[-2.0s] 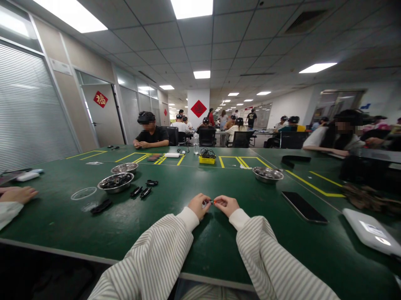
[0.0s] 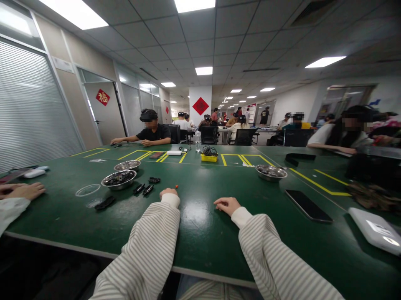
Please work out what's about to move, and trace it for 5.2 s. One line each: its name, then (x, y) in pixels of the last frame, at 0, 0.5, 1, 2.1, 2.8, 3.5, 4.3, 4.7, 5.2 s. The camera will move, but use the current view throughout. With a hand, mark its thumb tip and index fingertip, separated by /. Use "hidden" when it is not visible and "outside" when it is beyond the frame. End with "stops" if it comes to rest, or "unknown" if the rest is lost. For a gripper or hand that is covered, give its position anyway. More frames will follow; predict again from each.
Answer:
small black cylindrical part with metal tip: hidden (170, 199) (170, 199) (206, 204) (209, 200) (208, 200) hidden hidden hidden
small orange and black part: (177, 187) hidden hidden (218, 202) (216, 199) (216, 199) (197, 192) (188, 189) (178, 185)
left hand: (175, 196)/(173, 194) (194, 193)/(187, 186) (222, 215)/(221, 195) (208, 205)/(211, 199) (213, 204)/(215, 198) (214, 204)/(215, 198) (196, 193)/(198, 191) (177, 186)/(179, 184) (174, 199)/(173, 190)
right hand: (218, 205)/(214, 205) (218, 205)/(214, 206) (220, 203)/(218, 198) (218, 205)/(217, 203) (218, 204)/(215, 200) (218, 203)/(216, 200) (217, 207)/(213, 196) (219, 206)/(214, 201) (218, 206)/(214, 204)

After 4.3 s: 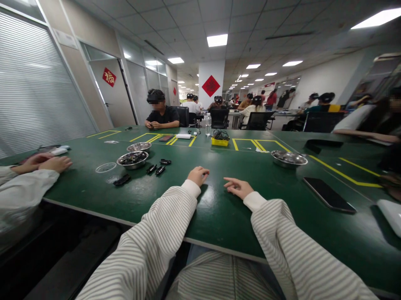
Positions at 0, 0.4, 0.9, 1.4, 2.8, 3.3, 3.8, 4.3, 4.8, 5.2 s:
small black cylindrical part with metal tip: hidden hidden hidden (180, 181) (216, 186) (222, 185) (221, 184) hidden hidden hidden
small orange and black part: (207, 174) (198, 171) (188, 167) hidden (228, 186) (227, 183) (228, 183) (202, 170) (196, 169) (191, 169)
left hand: (206, 175)/(209, 173) (187, 169)/(190, 167) (184, 180)/(184, 172) (209, 178)/(201, 169) (215, 186)/(220, 184) (224, 187)/(226, 183) (226, 187)/(228, 182) (202, 173)/(204, 171) (190, 169)/(191, 168) (186, 176)/(187, 170)

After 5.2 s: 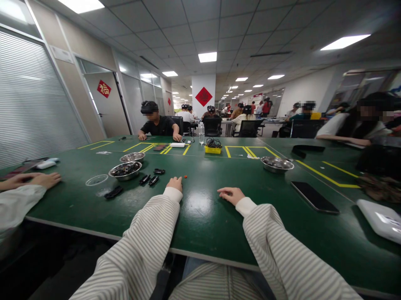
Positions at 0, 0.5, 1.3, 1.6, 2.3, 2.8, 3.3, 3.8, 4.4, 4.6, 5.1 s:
small black cylindrical part with metal tip: hidden (177, 189) (177, 189) (177, 189) (193, 191) (206, 192) (213, 193) stops
small orange and black part: (185, 178) hidden hidden hidden (225, 193) (222, 193) stops
left hand: (181, 185)/(181, 179) (202, 186)/(193, 175) (227, 205)/(225, 188) (226, 207)/(223, 184) (187, 186)/(189, 187) (208, 194)/(210, 188) (218, 197)/(220, 192) stops
right hand: (222, 195)/(218, 192) (222, 195)/(218, 193) (226, 192)/(224, 187) (224, 195)/(223, 193) stops

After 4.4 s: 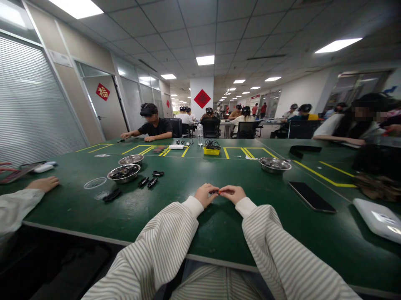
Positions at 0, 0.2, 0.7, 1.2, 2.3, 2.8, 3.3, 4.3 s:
small black cylindrical part with metal tip: (212, 193) (212, 192) (212, 192) (213, 192) (212, 193) hidden hidden (176, 188)
small orange and black part: (219, 193) (220, 192) (220, 192) (221, 191) (220, 193) (201, 185) (186, 179) hidden
left hand: (217, 195)/(219, 191) (218, 195)/(219, 191) (218, 196)/(220, 191) (218, 195)/(219, 191) (219, 195)/(220, 193) (185, 180)/(186, 180) (180, 185)/(179, 185) (231, 207)/(227, 191)

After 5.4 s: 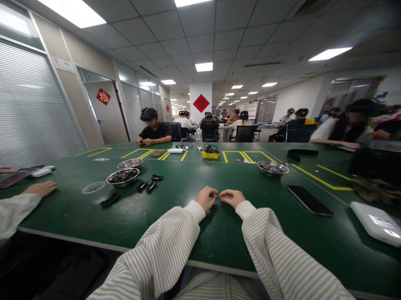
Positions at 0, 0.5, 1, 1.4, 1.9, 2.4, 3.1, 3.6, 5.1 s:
small black cylindrical part with metal tip: (214, 195) (211, 196) (211, 196) (211, 197) (211, 197) hidden hidden hidden (177, 192)
small orange and black part: (220, 196) (218, 194) (219, 196) (218, 197) (219, 196) (212, 194) hidden hidden (228, 198)
left hand: (214, 198)/(218, 195) (214, 199)/(220, 195) (216, 200)/(217, 193) (217, 200)/(218, 196) (217, 200)/(219, 193) (213, 194)/(214, 191) (184, 184)/(185, 183) (187, 187)/(183, 183) (203, 193)/(203, 184)

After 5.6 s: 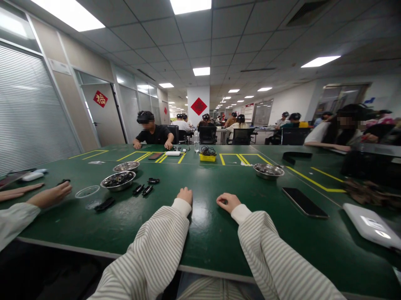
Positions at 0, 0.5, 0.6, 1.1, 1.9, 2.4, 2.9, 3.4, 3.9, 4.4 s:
small black cylindrical part with metal tip: (190, 200) (209, 204) (209, 204) (209, 204) (209, 201) (208, 202) (208, 202) hidden hidden hidden
small orange and black part: (224, 202) (220, 202) (219, 202) (217, 203) (214, 201) (215, 200) (215, 200) (201, 195) (189, 190) (179, 185)
left hand: (189, 195)/(191, 194) (211, 207)/(213, 201) (212, 207)/(213, 203) (211, 206)/(212, 203) (213, 204)/(213, 201) (214, 205)/(214, 201) (214, 204)/(214, 200) (215, 204)/(218, 201) (179, 187)/(181, 187) (172, 192)/(172, 189)

